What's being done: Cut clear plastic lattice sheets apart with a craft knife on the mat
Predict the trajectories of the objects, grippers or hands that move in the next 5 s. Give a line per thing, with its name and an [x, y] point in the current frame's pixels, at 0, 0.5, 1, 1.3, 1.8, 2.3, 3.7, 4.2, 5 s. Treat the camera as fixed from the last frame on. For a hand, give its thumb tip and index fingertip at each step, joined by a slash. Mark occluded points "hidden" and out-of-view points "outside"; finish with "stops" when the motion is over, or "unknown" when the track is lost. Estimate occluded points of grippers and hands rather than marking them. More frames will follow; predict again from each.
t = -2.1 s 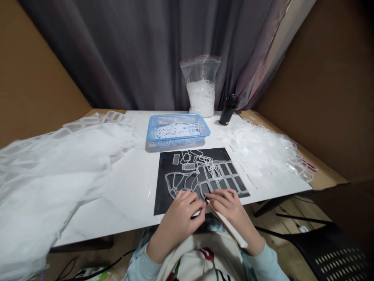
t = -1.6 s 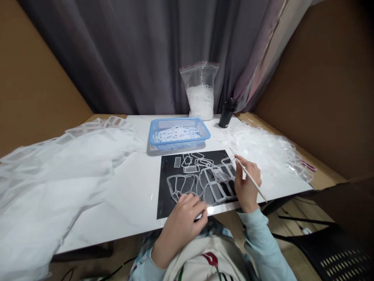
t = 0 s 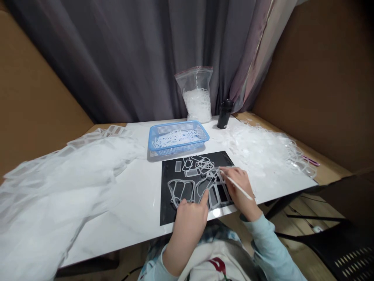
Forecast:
white craft knife: [236, 185] [272, 179] [237, 174] [234, 175] [233, 184] [229, 191] [240, 176] [247, 173] [239, 196]
left hand: [200, 205]/[206, 191] [199, 205]/[206, 191] [213, 200]/[214, 190] [217, 202]/[218, 190] [217, 202]/[219, 192] [217, 203]/[219, 193] [216, 203]/[219, 193] [217, 203]/[218, 191] [191, 201]/[200, 200]
right hand: [224, 175]/[219, 174] [256, 163]/[252, 158] [221, 177]/[218, 181] [220, 181]/[217, 185] [220, 184]/[216, 187] [220, 185]/[214, 187] [231, 169]/[224, 165] [232, 170]/[229, 171] [223, 196]/[221, 198]

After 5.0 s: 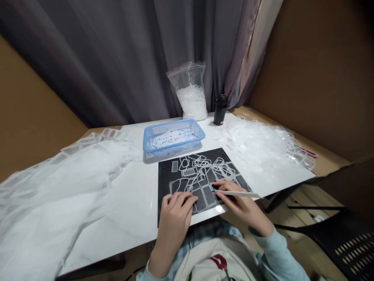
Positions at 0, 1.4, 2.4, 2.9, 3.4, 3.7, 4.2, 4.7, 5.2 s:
white craft knife: [236, 194] [253, 183] [244, 199] [253, 196] [260, 173] [254, 180] [253, 195] [253, 213] [263, 170]
left hand: [189, 201]/[198, 200] [199, 213]/[208, 215] [209, 211]/[217, 204] [201, 213]/[216, 206] [202, 212]/[214, 202] [210, 212]/[221, 201] [217, 210]/[225, 202] [216, 210]/[225, 203] [213, 210]/[225, 203]
right hand: [220, 194]/[218, 197] [234, 171]/[229, 169] [225, 202]/[223, 206] [237, 182]/[230, 179] [239, 167]/[236, 168] [232, 180]/[231, 183] [234, 197]/[233, 203] [234, 204]/[230, 208] [248, 159]/[243, 156]

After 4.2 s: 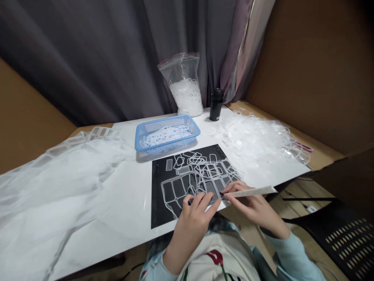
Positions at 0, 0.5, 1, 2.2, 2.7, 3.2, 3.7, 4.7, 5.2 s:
white craft knife: [248, 193] [248, 211] [259, 167] [233, 194] [233, 197] [254, 167] [249, 167] [242, 178] [239, 201]
left hand: [212, 208]/[220, 200] [211, 208]/[220, 201] [208, 209]/[220, 202] [203, 210]/[211, 188] [203, 210]/[211, 189] [203, 211]/[211, 188] [207, 209]/[211, 189] [215, 205]/[220, 190] [211, 205]/[220, 191]
right hand: [229, 195]/[228, 201] [229, 202]/[225, 206] [244, 156]/[239, 153] [218, 187]/[215, 194] [218, 189]/[212, 194] [238, 157]/[232, 155] [229, 165]/[227, 168] [224, 182]/[222, 185] [223, 190]/[218, 192]

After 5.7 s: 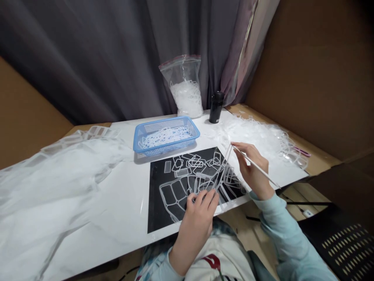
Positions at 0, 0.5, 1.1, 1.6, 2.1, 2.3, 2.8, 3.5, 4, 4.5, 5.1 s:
white craft knife: [256, 166] [279, 166] [250, 175] [244, 178] [241, 196] [252, 174] [280, 159] [253, 196] [251, 197] [249, 203] [283, 174]
left hand: [209, 212]/[218, 194] [208, 212]/[218, 194] [214, 210]/[218, 193] [218, 209]/[222, 190] [212, 204]/[221, 192] [211, 205]/[222, 190] [210, 207]/[221, 190] [215, 218]/[224, 207] [212, 212]/[215, 195] [212, 213]/[219, 204] [205, 213]/[218, 204]
right hand: [235, 153]/[231, 151] [257, 146]/[256, 144] [227, 175]/[225, 178] [227, 183]/[224, 185] [226, 185]/[217, 187] [235, 161]/[227, 160] [262, 141]/[259, 139] [231, 198]/[230, 202] [228, 198]/[227, 201] [226, 205]/[223, 206] [256, 156]/[254, 153]

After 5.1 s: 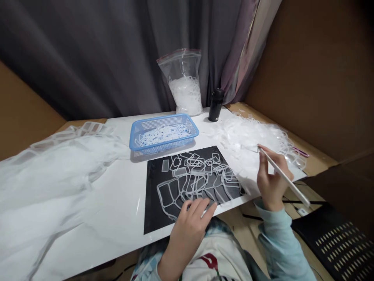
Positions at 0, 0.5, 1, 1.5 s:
white craft knife: [283, 176] [248, 168] [254, 167] [254, 169]
clear plastic lattice sheet: [197, 191] [197, 193] [199, 199] [170, 132]
left hand: [203, 213]/[216, 205] [218, 219]/[226, 207] [208, 167]/[209, 156] [171, 19]/outside
right hand: [257, 157]/[254, 153] [228, 164]/[227, 168] [234, 164]/[231, 167] [235, 166]/[231, 170]

